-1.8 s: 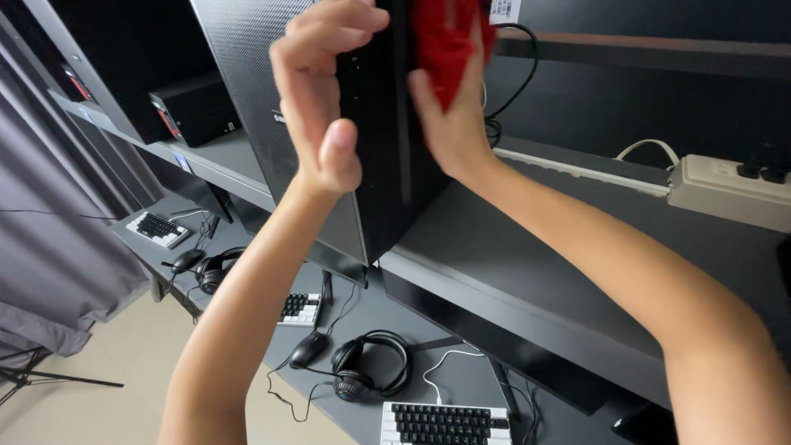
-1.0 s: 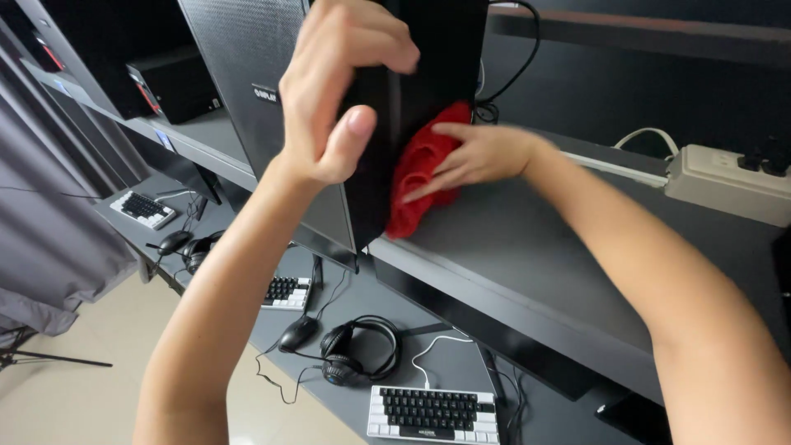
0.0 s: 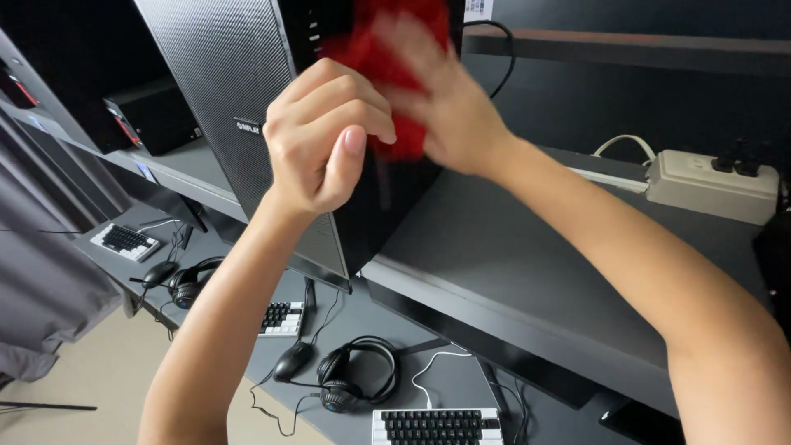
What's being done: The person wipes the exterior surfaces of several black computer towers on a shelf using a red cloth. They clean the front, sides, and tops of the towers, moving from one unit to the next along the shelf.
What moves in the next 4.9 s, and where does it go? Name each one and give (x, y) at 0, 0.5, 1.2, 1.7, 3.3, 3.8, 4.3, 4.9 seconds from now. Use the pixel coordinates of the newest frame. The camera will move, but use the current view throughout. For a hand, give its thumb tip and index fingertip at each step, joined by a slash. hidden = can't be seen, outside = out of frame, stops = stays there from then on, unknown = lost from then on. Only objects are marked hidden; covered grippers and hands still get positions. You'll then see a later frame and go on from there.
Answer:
red cloth: (389, 62) (491, 114) (577, 239) (492, 263) (637, 100) hidden hidden (714, 10)
left hand: (364, 120)/(380, 133) (430, 146)/(437, 157) (459, 273)/(482, 256) (446, 245)/(445, 178) (653, 106)/(649, 24) unknown
right hand: (418, 141)/(381, 119) (470, 120)/(473, 100) (528, 284)/(534, 254) (545, 276)/(497, 235) (656, 93)/(698, 53) (658, 144)/(785, 96) (637, 129)/(759, 82) (627, 128)/(726, 70)

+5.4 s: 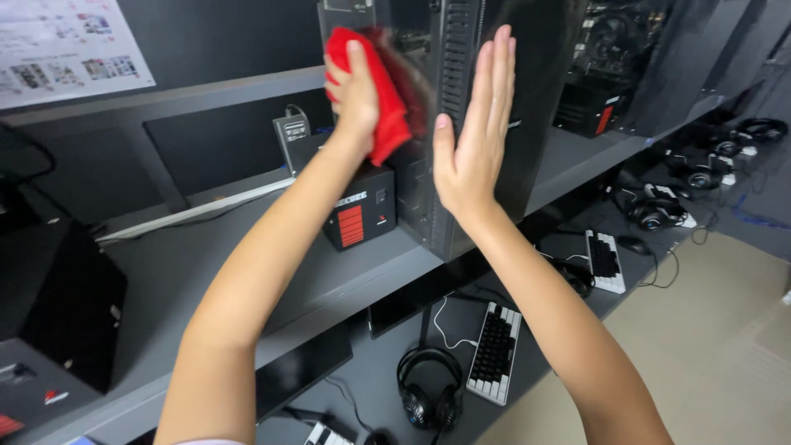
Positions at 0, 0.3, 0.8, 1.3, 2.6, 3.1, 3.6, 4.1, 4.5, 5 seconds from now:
red cloth: (374, 94) (378, 106) (431, 160) hidden (395, 238) (407, 144) (379, 125) (436, 159) (365, 143) (357, 137)
left hand: (351, 45)/(322, 56) (357, 49)/(335, 50) (454, 142)/(404, 90) unknown
right hand: (443, 111)/(491, 52) (446, 111)/(489, 59) (498, 116)/(483, 65) (517, 111)/(494, 64) (417, 242)/(412, 174) (395, 165)/(398, 116) (352, 137)/(367, 104) (409, 162)/(443, 142) (336, 176)/(335, 138) (340, 190)/(326, 169)

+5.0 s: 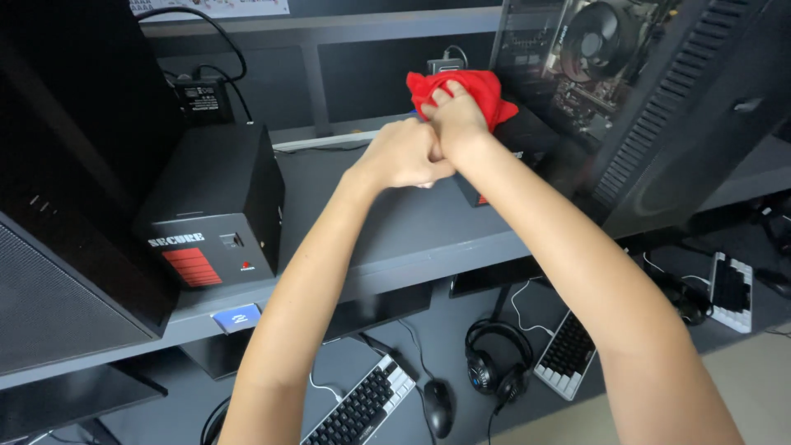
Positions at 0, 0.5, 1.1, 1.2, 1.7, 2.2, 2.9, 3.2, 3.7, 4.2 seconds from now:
red cloth: (463, 96) (479, 166) (527, 191) (565, 161) (502, 194) (524, 144) (508, 197) (550, 159) (480, 183) (424, 138)
left hand: (451, 166)/(429, 180) (464, 144)/(481, 116) (479, 143)/(471, 126) (478, 145)/(467, 127) (477, 137)/(469, 126) (479, 140)/(471, 123) (480, 141)/(472, 123) (480, 141)/(472, 122) (484, 140)/(478, 118) (377, 137)/(374, 101)
right hand: (434, 147)/(424, 124) (451, 200)/(442, 178) (533, 187)/(547, 174) (568, 164)/(586, 150) (496, 232)/(477, 194) (510, 201)/(513, 146) (507, 219)/(506, 194) (541, 181)/(554, 158) (485, 202)/(494, 172) (426, 119)/(426, 89)

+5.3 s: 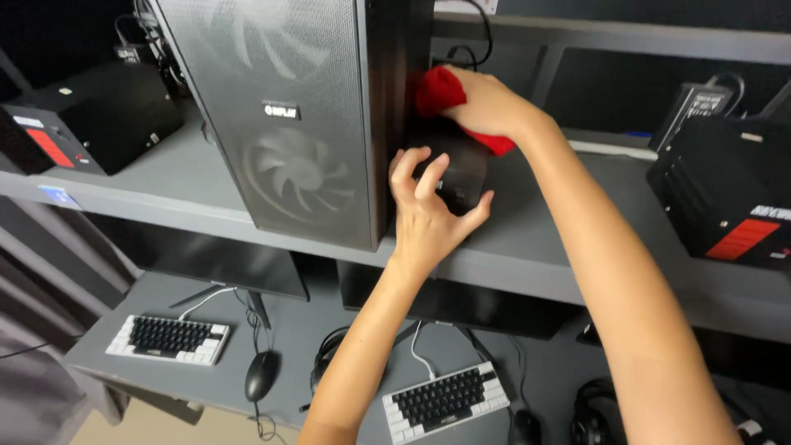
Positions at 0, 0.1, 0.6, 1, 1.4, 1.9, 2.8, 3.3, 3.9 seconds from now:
red cloth: (455, 101) (455, 106) (465, 180) (523, 139) (531, 127) (512, 187) (520, 215) (524, 238) (506, 223)
left hand: (487, 193)/(441, 159) (489, 194)/(440, 155) (468, 204)/(417, 143) (460, 178)/(467, 147) (477, 160)/(479, 138) (523, 113)/(550, 82) (533, 131)/(594, 104) (550, 134)/(568, 115) (547, 140)/(566, 122)
right hand: (445, 112)/(434, 84) (447, 118)/(436, 85) (464, 201)/(458, 163) (518, 124)/(510, 112) (520, 113)/(503, 112) (482, 202)/(511, 166) (511, 223)/(499, 197) (531, 266)/(524, 216) (510, 242)/(512, 197)

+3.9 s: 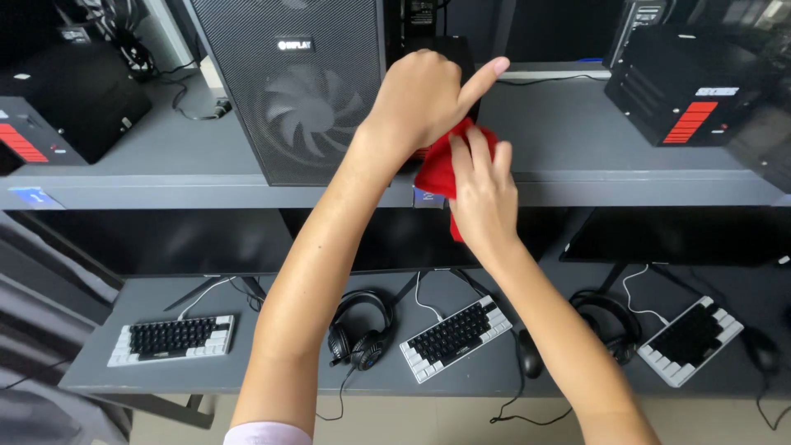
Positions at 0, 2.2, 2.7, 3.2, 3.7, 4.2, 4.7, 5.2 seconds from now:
red cloth: (455, 167) outside outside outside outside (311, 18) (287, 42) (308, 20)
left hand: (477, 76)/(492, 54) (324, 89)/(305, 76) (338, 110)/(315, 114) (333, 103)/(310, 124) (327, 101)/(308, 124) (328, 98)/(310, 118) (334, 145)/(302, 110) (276, 127)/(229, 88)
right hand: (461, 184)/(455, 139) outside outside outside outside outside (274, 99)/outside (302, 5)/outside

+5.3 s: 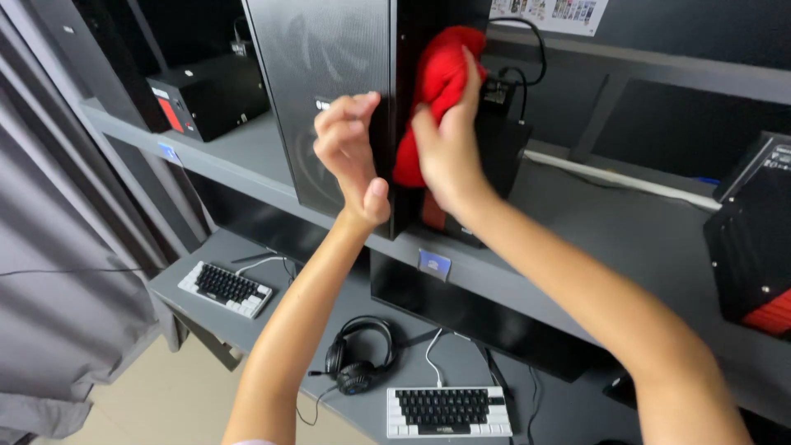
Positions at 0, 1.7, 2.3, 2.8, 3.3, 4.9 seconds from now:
red cloth: (439, 93) (447, 145) (469, 113) (490, 81) (507, 212) (454, 70)
left hand: (383, 178)/(357, 124) (417, 187)/(389, 126) (433, 189)/(404, 128) (415, 189)/(417, 132) (345, 158)/(392, 110) (462, 37)/outside
right hand: (429, 106)/(463, 55) (408, 180)/(390, 134) unknown

